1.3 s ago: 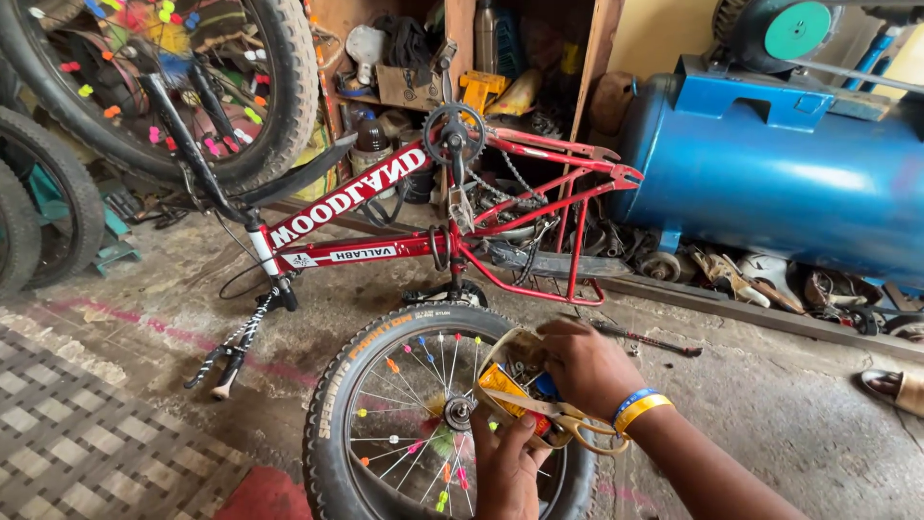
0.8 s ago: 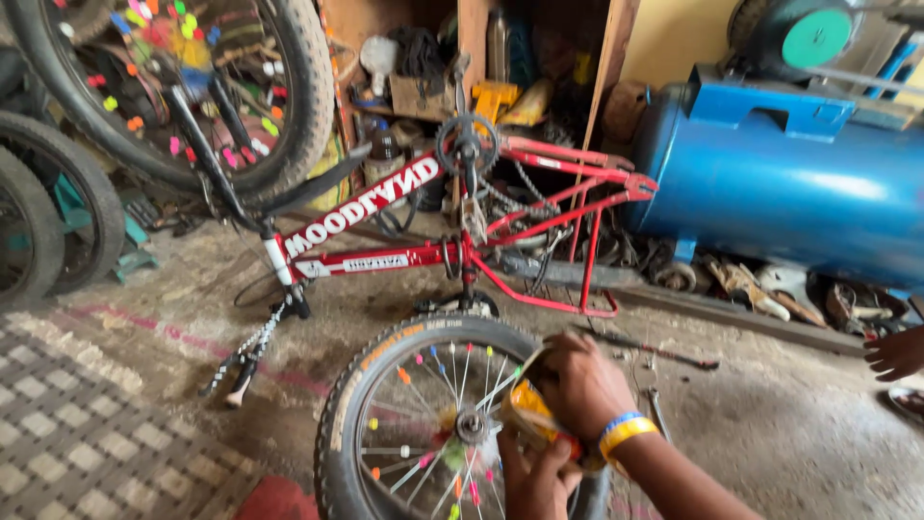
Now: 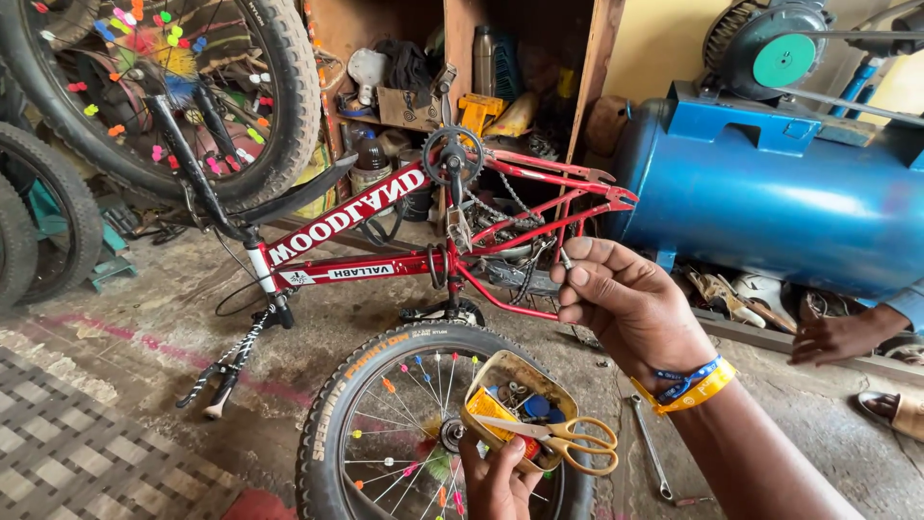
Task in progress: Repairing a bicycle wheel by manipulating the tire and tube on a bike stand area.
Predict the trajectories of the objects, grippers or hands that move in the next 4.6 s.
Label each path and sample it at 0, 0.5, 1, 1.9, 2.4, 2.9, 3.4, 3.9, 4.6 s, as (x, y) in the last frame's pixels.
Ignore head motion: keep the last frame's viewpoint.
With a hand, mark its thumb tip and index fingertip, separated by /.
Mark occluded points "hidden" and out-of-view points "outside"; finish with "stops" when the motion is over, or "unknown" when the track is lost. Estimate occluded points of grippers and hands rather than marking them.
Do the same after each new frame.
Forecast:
small repair kit tub with scissors: (520, 410) (519, 409) (520, 407) (529, 430) outside outside outside hidden hidden
small metal valve pin: (564, 259) (558, 261) hidden hidden (585, 368) (579, 343) (564, 247) (561, 209) (579, 194)
left hand: (514, 435)/(482, 407) (513, 436)/(482, 406) (517, 440)/(484, 407) (523, 457)/(499, 423) outside outside (552, 251)/(559, 251) (554, 222)/(562, 209) (546, 201)/(539, 213)
right hand: (585, 269)/(569, 253) (576, 276)/(571, 260) (543, 383)/(535, 378) (555, 361)/(550, 352) (592, 368)/(585, 359) (597, 339)/(588, 332) (582, 252)/(574, 239) (591, 204)/(575, 191) (620, 175)/(597, 182)

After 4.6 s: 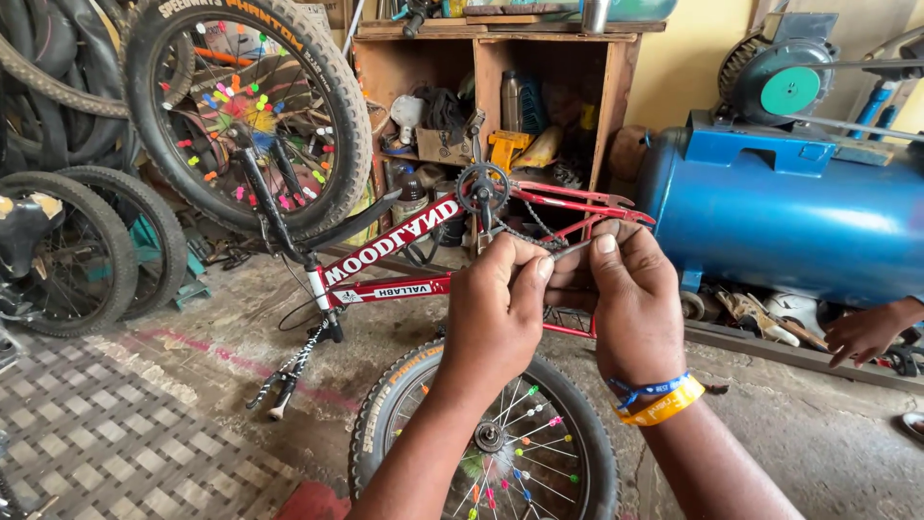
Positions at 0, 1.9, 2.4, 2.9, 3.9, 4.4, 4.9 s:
small metal valve pin: (572, 250) (546, 244) (549, 240) (560, 237) (584, 235) (596, 243) (586, 248)
left hand: (545, 257)/(541, 265) (535, 251)/(541, 241) (536, 250)/(544, 239) (546, 245)/(553, 237) (576, 243)/(581, 244) (589, 249)/(597, 263) (574, 250)/(585, 276)

